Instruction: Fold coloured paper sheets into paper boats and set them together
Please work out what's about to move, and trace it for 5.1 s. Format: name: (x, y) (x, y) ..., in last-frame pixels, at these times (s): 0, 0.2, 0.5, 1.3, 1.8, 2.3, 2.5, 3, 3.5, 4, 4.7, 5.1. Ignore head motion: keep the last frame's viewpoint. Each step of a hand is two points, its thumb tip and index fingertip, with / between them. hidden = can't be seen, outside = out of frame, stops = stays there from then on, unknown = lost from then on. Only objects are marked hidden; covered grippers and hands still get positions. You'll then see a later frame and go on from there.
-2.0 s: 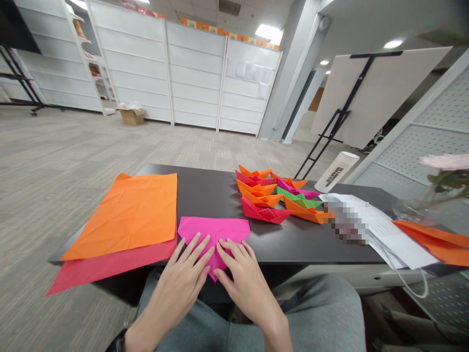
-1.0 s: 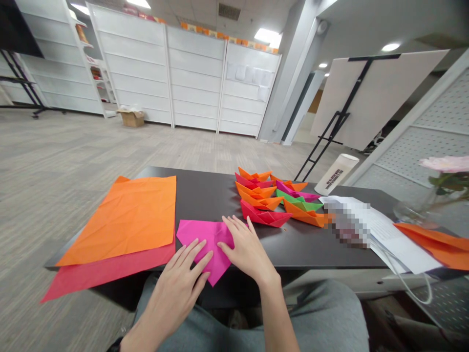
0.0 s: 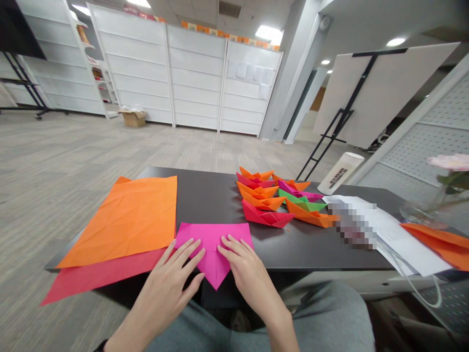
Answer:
magenta origami paper sheet: (214, 247) (216, 248) (214, 252) (219, 253) (220, 253) (222, 242) (223, 242) (222, 240) (224, 244) (223, 241) (224, 245) (226, 246)
left hand: (201, 273)/(209, 249) (194, 270)/(199, 249) (188, 271)/(193, 251) (182, 255)/(186, 248) (194, 278)/(197, 259) (186, 258)/(193, 241) (194, 268)/(203, 249) (202, 278)/(206, 254) (200, 267)/(203, 248) (206, 245)/(201, 228) (207, 246)/(206, 241) (208, 249)/(206, 244)
right hand: (232, 258)/(216, 246) (237, 267)/(230, 244) (245, 272)/(233, 251) (250, 243)/(246, 235) (245, 285)/(237, 261) (250, 248)/(245, 240) (251, 249)/(245, 242) (230, 281)/(222, 254) (255, 274)/(246, 259) (263, 259)/(253, 252) (255, 260)/(255, 237) (257, 254)/(260, 258)

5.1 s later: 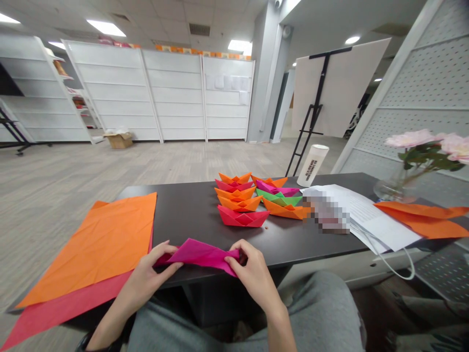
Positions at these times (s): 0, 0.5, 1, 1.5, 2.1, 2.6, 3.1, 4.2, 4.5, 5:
magenta origami paper sheet: (198, 254) (194, 251) (195, 249) (193, 248) (191, 246) (192, 247) (198, 243) (205, 237) stops
left hand: (181, 260)/(180, 255) (180, 256)/(179, 256) (177, 255)/(178, 253) (175, 255)/(176, 253) (175, 255)/(175, 254) (174, 256)/(173, 255) (170, 253)/(169, 244) (171, 248)/(172, 252) stops
right hand: (229, 257)/(231, 260) (225, 259)/(222, 264) (221, 286)/(216, 255) (226, 253)/(223, 252) (232, 244)/(235, 244) (222, 256)/(221, 242) (230, 247)/(227, 245) (235, 240)/(234, 235) (232, 243)/(230, 235) (235, 239)/(234, 235)

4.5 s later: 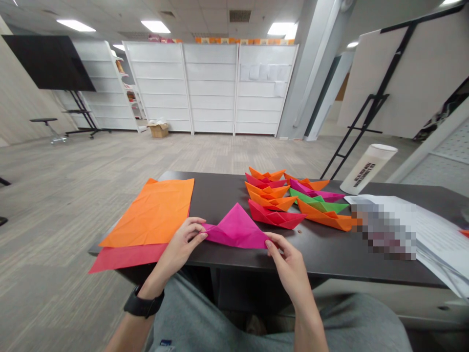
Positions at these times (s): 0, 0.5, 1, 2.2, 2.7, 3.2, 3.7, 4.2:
left hand: (206, 232)/(205, 237) (205, 230)/(204, 235) (206, 230)/(203, 233) (206, 231)/(205, 234) (208, 231)/(208, 231) (206, 233)/(197, 228) (207, 232)/(203, 230) (208, 234)/(205, 233)
right hand: (264, 240)/(260, 232) (268, 237)/(264, 233) (267, 237)/(262, 235) (263, 239)/(262, 238) (268, 236)/(265, 236) (267, 235)/(267, 233) (266, 236)/(263, 234) (265, 240)/(263, 242)

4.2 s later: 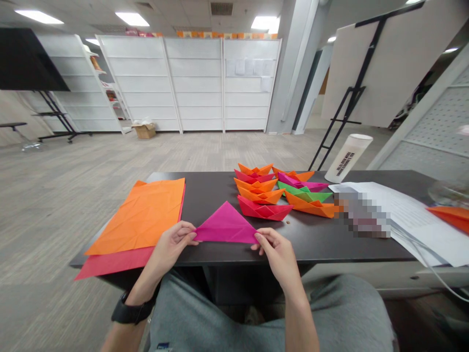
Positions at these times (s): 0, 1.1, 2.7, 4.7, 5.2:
magenta origami paper sheet: (226, 227) (224, 225) (235, 222) (218, 228) (183, 236)
left hand: (198, 233)/(195, 232) (197, 232)/(195, 232) (158, 217)/(161, 227) unknown
right hand: (254, 233)/(253, 236) (255, 232)/(251, 238) (267, 231)/(258, 232) (260, 233)/(252, 232) (224, 248)/(217, 257)

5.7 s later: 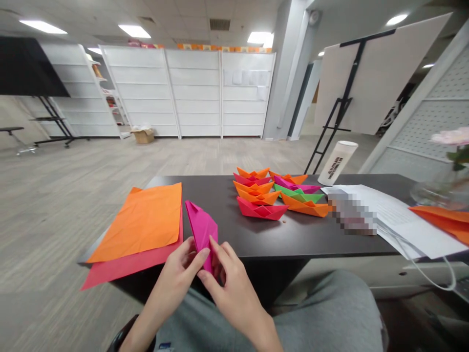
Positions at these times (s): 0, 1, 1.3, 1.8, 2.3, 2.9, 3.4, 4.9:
magenta origami paper sheet: (203, 235) (211, 240) (208, 238) (208, 239) (211, 239) (215, 241) (217, 250) (212, 256)
right hand: (201, 271)/(204, 238) (209, 265)/(201, 243) (208, 266)/(213, 230) (211, 265)/(212, 233) (213, 266)/(212, 233) (216, 266)/(211, 236) (219, 263)/(215, 232) (228, 252)/(214, 245)

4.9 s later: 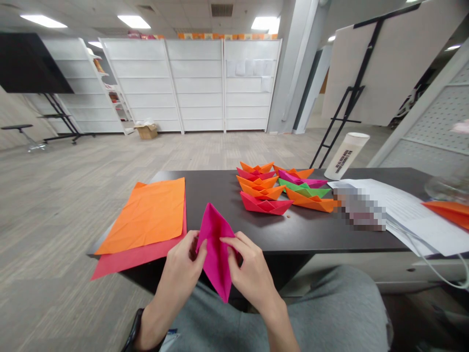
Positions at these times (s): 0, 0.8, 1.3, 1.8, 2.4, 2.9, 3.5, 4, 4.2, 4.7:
magenta origami paper sheet: (215, 250) (222, 246) (221, 250) (222, 244) (225, 244) (224, 250) (225, 238) (226, 243) (222, 243) (222, 243)
left hand: (207, 242)/(207, 241) (201, 241)/(202, 234) (202, 242)/(203, 234) (204, 243)/(215, 237) (204, 252)/(220, 249) (207, 238)/(210, 229) (213, 263)/(226, 254) (208, 261)/(222, 252) (193, 263)/(206, 255) (188, 258)/(201, 256)
right hand: (231, 247)/(217, 239) (249, 242)/(239, 243) (248, 239)/(237, 231) (249, 239)/(233, 227) (246, 249)/(227, 241) (242, 237)/(233, 228) (229, 247)/(219, 239) (243, 252)/(234, 239) (244, 252)/(236, 240) (250, 251)/(245, 239)

